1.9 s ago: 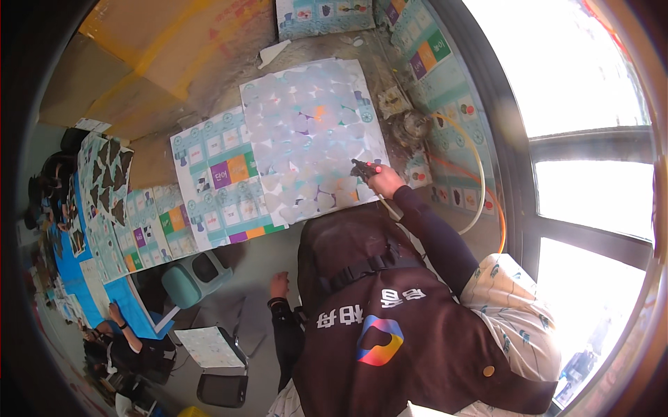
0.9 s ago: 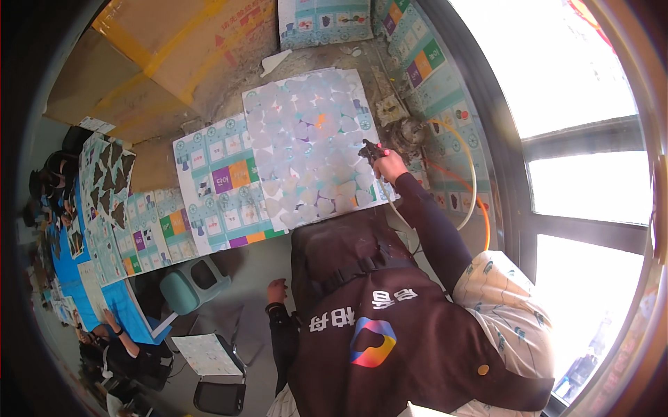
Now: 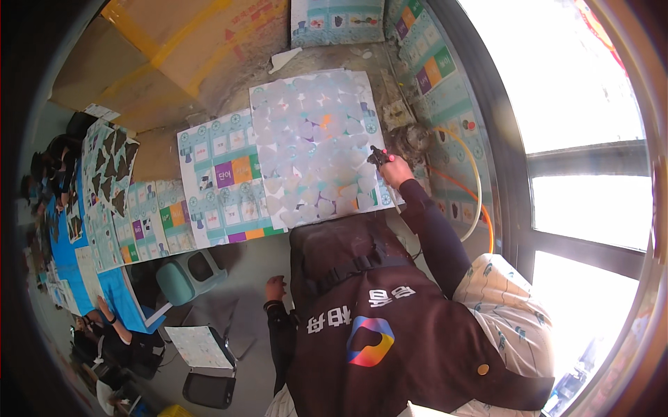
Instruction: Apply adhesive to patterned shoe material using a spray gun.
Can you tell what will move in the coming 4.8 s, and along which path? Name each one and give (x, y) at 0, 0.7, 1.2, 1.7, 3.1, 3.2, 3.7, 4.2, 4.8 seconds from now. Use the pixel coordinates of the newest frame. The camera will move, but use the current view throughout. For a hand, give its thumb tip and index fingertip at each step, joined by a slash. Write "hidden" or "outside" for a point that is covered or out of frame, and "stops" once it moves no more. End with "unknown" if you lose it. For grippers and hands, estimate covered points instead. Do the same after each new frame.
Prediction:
black spray gun with hose: (379, 157) (359, 160) (385, 145) (404, 142) (386, 139) (383, 139) (387, 131) (378, 123) (369, 119)
left hand: (281, 277)/(282, 277) (283, 282)/(286, 281) (289, 278)/(290, 275) (301, 270)/(300, 271) (279, 277)/(282, 278) (281, 279)/(283, 280) (288, 285)/(289, 285) (293, 292)/(293, 294) (292, 300)/(295, 300)
right hand: (381, 169)/(382, 172) (364, 171)/(367, 175) (389, 160)/(388, 162) (409, 153)/(402, 146) (393, 151)/(385, 144) (392, 151)/(384, 144) (391, 144)/(384, 137) (386, 134)/(380, 135) (375, 130)/(370, 133)

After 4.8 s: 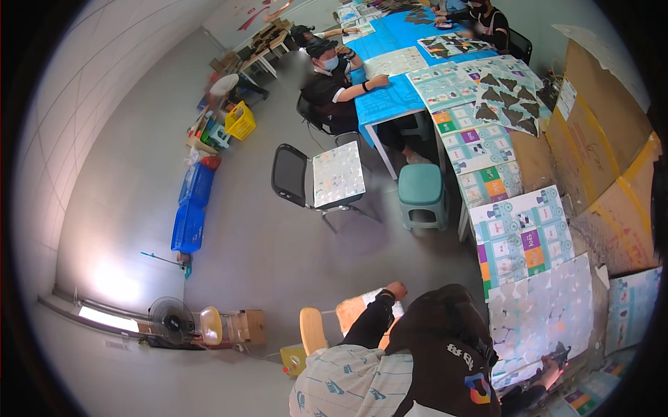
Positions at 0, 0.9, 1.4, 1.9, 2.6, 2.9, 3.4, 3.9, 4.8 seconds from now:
black spray gun with hose: (558, 355) (557, 353) (554, 355) (551, 361) (550, 355) (548, 365) (547, 371) (556, 368) (568, 348)
left hand: (405, 290)/(402, 292) (407, 286)/(407, 285) (408, 280)/(408, 277) (412, 271)/(411, 274) (347, 274)/(368, 265) (382, 267)/(383, 264) (426, 306)/(420, 304) (385, 239)/(373, 236) (202, 206)/(161, 224)
right hand: (550, 362)/(548, 358) (548, 362)/(547, 357) (547, 364)/(546, 359) (543, 367)/(542, 362) (541, 363)/(542, 357) (540, 371)/(545, 364) (540, 378)/(541, 374) (547, 373)/(558, 367) (560, 350)/(568, 347)

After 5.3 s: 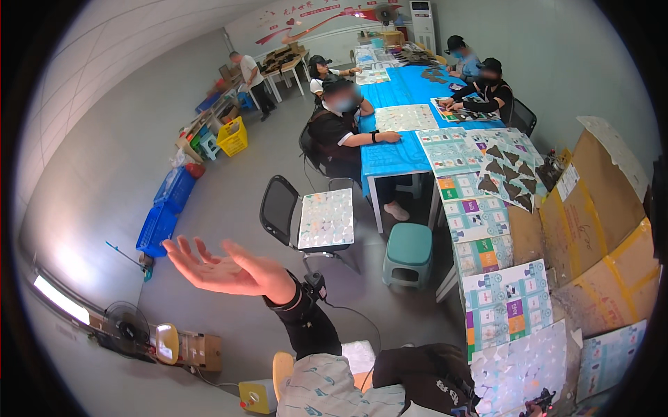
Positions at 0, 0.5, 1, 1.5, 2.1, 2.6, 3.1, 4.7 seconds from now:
black spray gun with hose: (541, 401) (538, 407) outside (541, 407) (540, 405) (533, 413) outside outside
left hand: (225, 246)/(172, 252) (281, 214)/(239, 201) (390, 210)/(380, 185) (216, 210)/(69, 296) (323, 264)/(418, 336) (334, 205)/(314, 174) (425, 323)/(428, 308) (349, 122)/(278, 106)
right hand: (535, 404)/(541, 402) (530, 410)/(536, 407) outside (533, 411)/(538, 408) (530, 411)/(537, 405) (524, 416)/(531, 411) outside outside

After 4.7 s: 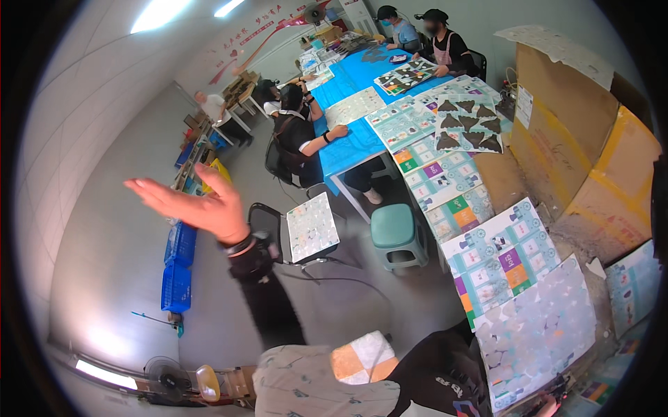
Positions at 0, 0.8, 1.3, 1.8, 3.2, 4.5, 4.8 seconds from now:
black spray gun with hose: (556, 388) (565, 371) (555, 376) (557, 384) (550, 381) (552, 367) (549, 356)
left hand: (193, 171)/(137, 192) (282, 280)/(258, 302) (319, 313)/(384, 279) (441, 273)/(438, 267) (450, 279)/(442, 269) stops
right hand: (550, 388)/(550, 384) (558, 381)/(558, 378) (357, 283)/(361, 264) (550, 383)/(554, 377) (540, 389)/(536, 392) (541, 376)/(540, 376) (540, 368)/(540, 366)

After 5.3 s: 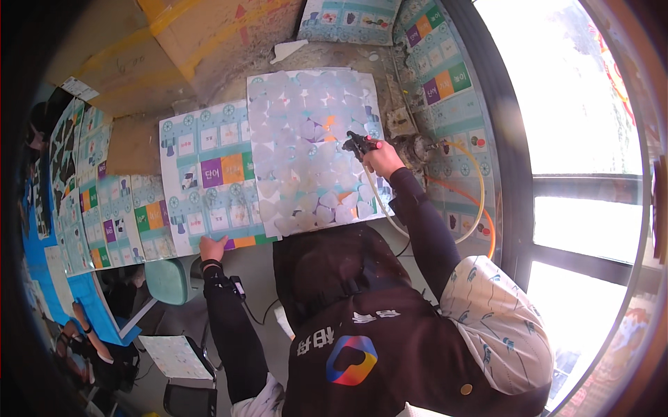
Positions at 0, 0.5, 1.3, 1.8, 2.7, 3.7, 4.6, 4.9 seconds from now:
black spray gun with hose: (360, 145) (354, 154) (350, 163) (338, 177) (331, 166) (310, 166) (288, 160) (285, 162)
right hand: (367, 160)/(367, 160) (362, 166)/(363, 165) (356, 175)/(354, 171) (347, 192)/(341, 180) (340, 177)/(339, 172) (315, 175)/(316, 173) (297, 174)/(298, 169) (291, 173)/(294, 171)

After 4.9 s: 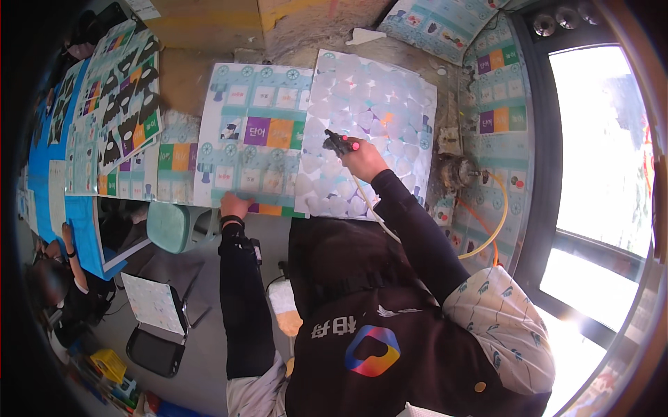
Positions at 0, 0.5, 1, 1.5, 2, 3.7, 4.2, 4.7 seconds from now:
black spray gun with hose: (339, 143) (341, 144) (343, 144) (344, 130) stops

